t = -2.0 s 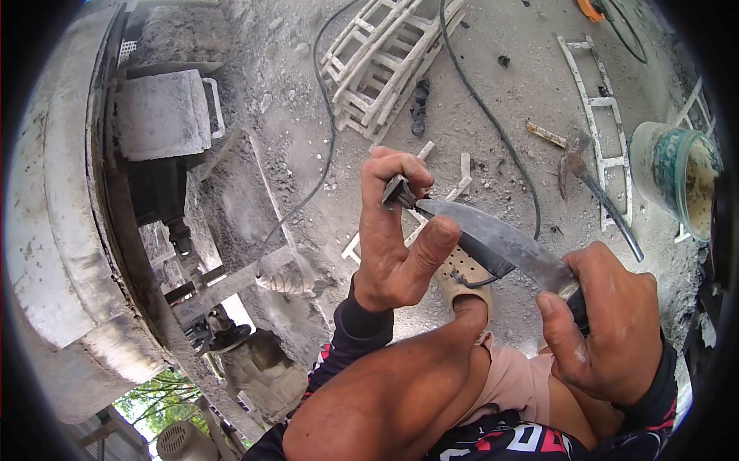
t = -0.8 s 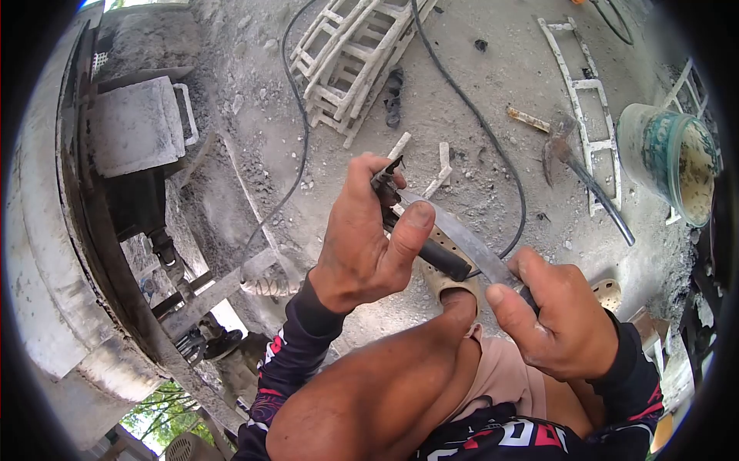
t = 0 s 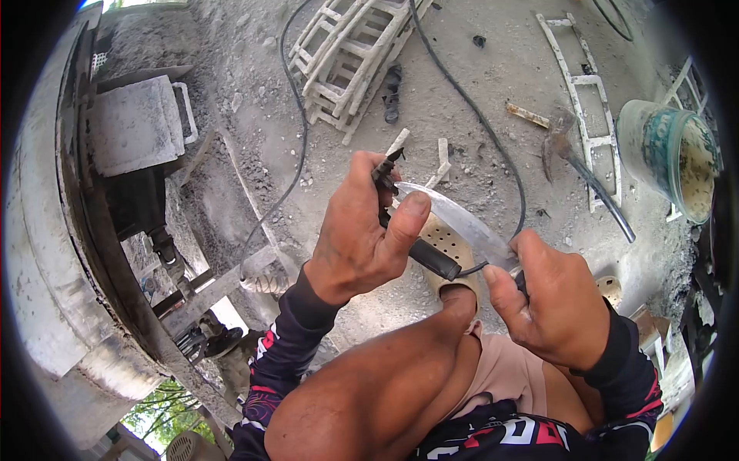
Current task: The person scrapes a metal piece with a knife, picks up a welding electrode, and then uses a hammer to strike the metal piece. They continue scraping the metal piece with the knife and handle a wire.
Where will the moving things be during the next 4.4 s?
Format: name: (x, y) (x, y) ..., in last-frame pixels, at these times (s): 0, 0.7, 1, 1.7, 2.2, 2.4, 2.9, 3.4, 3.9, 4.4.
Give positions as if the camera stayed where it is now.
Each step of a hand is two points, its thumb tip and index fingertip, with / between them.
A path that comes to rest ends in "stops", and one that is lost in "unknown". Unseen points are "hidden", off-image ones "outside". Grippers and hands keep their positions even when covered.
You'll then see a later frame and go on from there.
knife with black taped handle: (503, 256) (575, 206) (540, 196) (488, 203) (514, 89) (505, 128) (496, 122) (485, 113) (483, 115) (501, 119)
dark metal electrode clamp: (402, 230) (421, 212) (449, 173) (439, 196) (407, 179) (425, 184) (456, 188) (450, 188) (450, 179) (442, 180)
left hand: (425, 201)/(390, 174) (389, 172)/(410, 152) (440, 201)/(439, 173) (425, 188)/(431, 164) (393, 159)/(396, 139) (417, 172)/(418, 153) (451, 170)/(450, 157) (447, 170)/(443, 159) (442, 161)/(439, 149) (427, 160)/(425, 144)
right hand: (492, 275)/(523, 262) (553, 228)/(558, 213) (555, 183)/(538, 196) (505, 231)/(511, 201) (538, 115)/(558, 102) (520, 150)/(539, 133) (517, 143)/(530, 127) (507, 133)/(515, 123) (501, 130)/(512, 121) (528, 123)/(530, 121)

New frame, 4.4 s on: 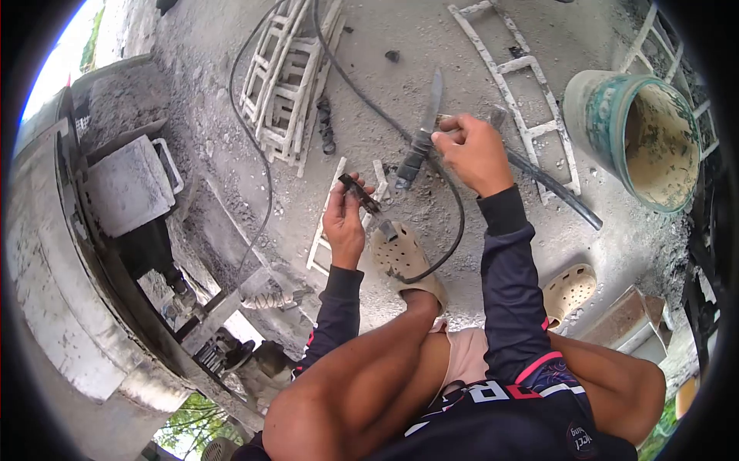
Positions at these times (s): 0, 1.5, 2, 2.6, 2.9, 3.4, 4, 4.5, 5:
knife with black taped handle: (425, 131) (424, 135) (424, 135) (424, 135) (424, 135) (424, 135) (425, 137) (411, 229) (435, 227)
dark metal electrode clamp: (369, 205) (369, 249) (373, 248) (362, 273) (361, 271) hidden hidden hidden (374, 264)
left hand: (351, 192)/(351, 175) (349, 265)/(343, 254) (362, 270)/(355, 260) (365, 279)/(357, 270) (362, 277)/(354, 267) (332, 205)/(335, 197) (416, 172)/(394, 146) (389, 252)/(396, 214) (375, 270)/(374, 256)
right hand: (438, 137)/(447, 131) (397, 238)/(380, 232) (421, 236)/(411, 233) (407, 192)/(401, 181) (372, 198)/(373, 185) (434, 157)/(452, 151) (504, 160)/(514, 147) (417, 224)/(392, 201) (409, 240)/(415, 220)

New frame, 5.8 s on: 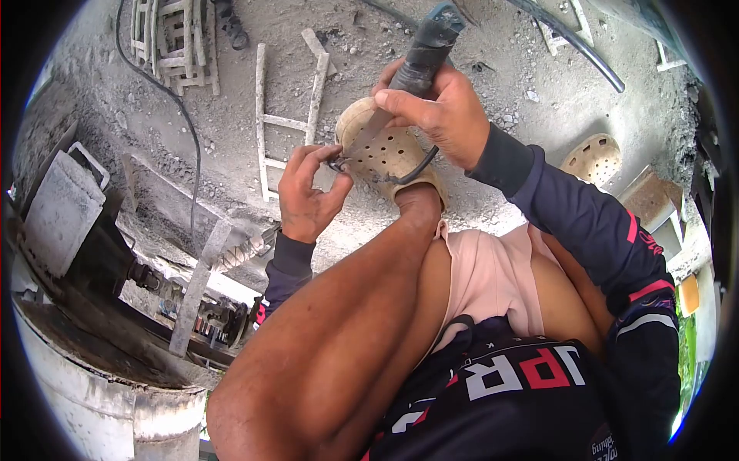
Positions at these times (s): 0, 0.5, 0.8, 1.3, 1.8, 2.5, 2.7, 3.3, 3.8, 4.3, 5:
knife with black taped handle: (402, 90) (403, 90) (402, 91) (402, 92) (402, 89) (429, 65) (410, 80) (419, 76) (404, 79) (346, 74) (228, 125)
claw hammer with metal handle: (558, 29) (558, 29) (558, 29) (558, 29) (558, 29) (558, 29) outside (540, 65) (541, 79) (544, 42) (544, 42)
left hand: (341, 170)/(339, 147) (342, 170)/(340, 148) (344, 173)/(340, 151) (345, 178)/(342, 151) (421, 34)/(416, 23) (452, 64)/(452, 55) (435, 62)/(444, 53) (439, 75)/(449, 67) (428, 65)/(439, 55) (349, 34)/(358, 21) (258, 127)/(244, 119)
right hand: (382, 99)/(383, 84) (383, 95)/(383, 82) (383, 96)/(382, 84) (385, 100)/(381, 88) (388, 96)/(384, 85) (519, 12)/outside (529, 6)/outside (518, 63)/(508, 37) (518, 76)/(509, 41) (354, 177)/(381, 194) (363, 139)/(347, 132)

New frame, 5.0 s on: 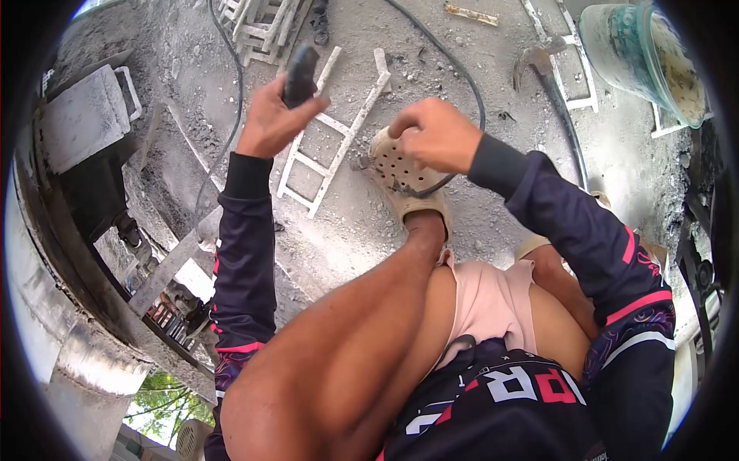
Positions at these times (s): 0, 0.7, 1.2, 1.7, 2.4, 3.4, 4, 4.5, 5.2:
knife with black taped handle: (298, 92) (297, 34) (389, 70) (315, 30) (377, 27) (377, 85) (373, 114) (390, 102) outside
dark metal electrode clamp: (361, 161) (358, 76) (381, 102) (388, 96) (410, 90) (414, 109) (423, 109) (420, 96) (413, 100)
left hand: (326, 101)/(313, 93) (334, 41)/(329, 21) (408, 97)/(407, 84) (348, 17)/(345, 28) (387, 28)/(395, 16) (400, 92)/(375, 74) (409, 126)/(396, 116) (404, 120)/(399, 110) outside
right hand: (410, 138)/(394, 133) (440, 38)/(426, 26) (423, 74)/(423, 68) (427, 75)/(425, 77) (438, 81)/(429, 68) (446, 112)/(436, 102) (449, 97)/(441, 87) (448, 85)/(439, 78) (504, 26)/(495, 13)

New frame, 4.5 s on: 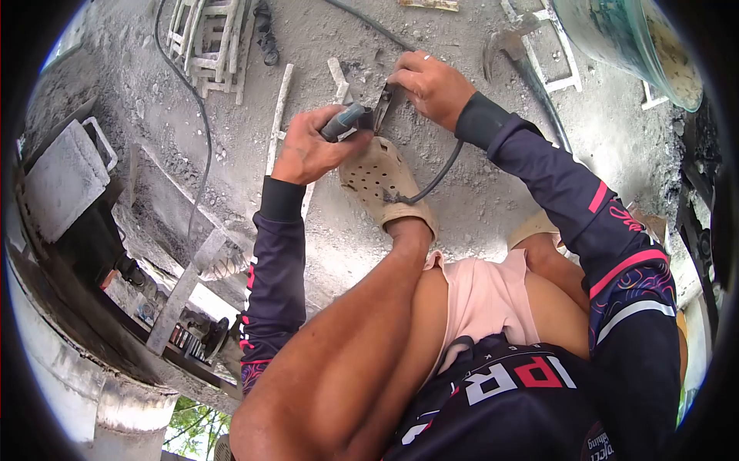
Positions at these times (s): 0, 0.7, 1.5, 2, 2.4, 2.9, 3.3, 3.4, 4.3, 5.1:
knife with black taped handle: (350, 121) (329, 2) (356, 8) (363, 17) (351, 35) (361, 45) (368, 52) (370, 54) hidden (366, 108)
dark metal electrode clamp: (382, 106) (382, 88) stops
claw hammer with metal handle: (536, 88) (536, 88) (541, 93) (541, 92) (544, 85) (478, 14) (457, 7) outside (451, 41) (476, 185)
left hand: (367, 138)/(361, 126) outside (381, 18)/outside (390, 31)/(386, 7) (382, 54)/(379, 33) (366, 74)/(372, 51) (374, 131)/(387, 117) (385, 68)/(392, 45) (381, 70)/(376, 32) (399, 132)/(387, 113)
right hand: (410, 87)/(400, 82) (463, 16)/(449, 2) (524, 73)/(530, 44) (524, 74)/(530, 51) (523, 59)/(525, 35) outside outside outside (459, 27)/outside (478, 182)/(415, 103)

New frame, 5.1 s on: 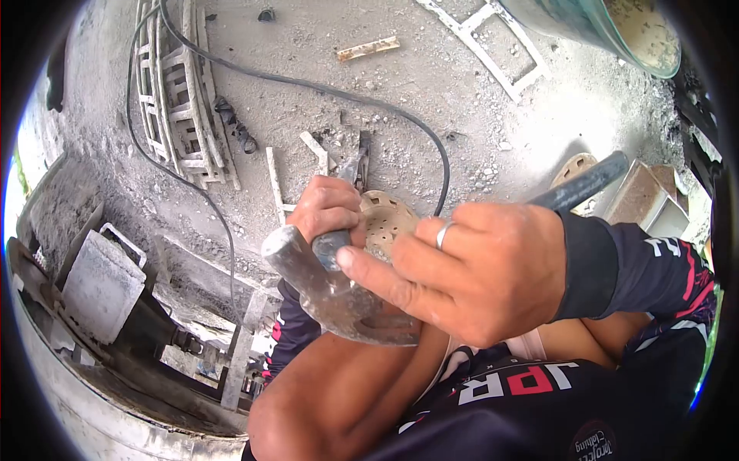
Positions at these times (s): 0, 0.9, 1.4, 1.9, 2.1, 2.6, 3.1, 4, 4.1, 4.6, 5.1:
knife with black taped handle: (338, 213) (340, 221) (336, 223) (334, 247) (337, 222) (351, 221) (370, 227) (371, 227) (363, 227) (362, 228) (414, 187)
claw hammer with metal handle: (445, 259) (448, 295) (448, 276) (429, 198) (462, 59) (480, 62) stops
left hand: (374, 220)/(356, 216) (368, 224)/(357, 225) (367, 226)/(357, 228) (364, 230)/(350, 213) (364, 225)/(353, 224) (398, 245)/(381, 239) (407, 250)/(388, 231) (334, 222)/(359, 242) (368, 253)/(379, 285) (383, 255)/(393, 285) (335, 240)/(345, 260)
right hand: (432, 283)/(360, 254) (410, 317)/(357, 309) (418, 311)/(357, 296) (433, 210)/(376, 165) (451, 77)/(427, 33) (359, 192)/(369, 234) (358, 192)/(358, 206) (358, 192)/(357, 205) (354, 193)/(353, 204) (357, 191)/(356, 203) (397, 154)/(399, 170)

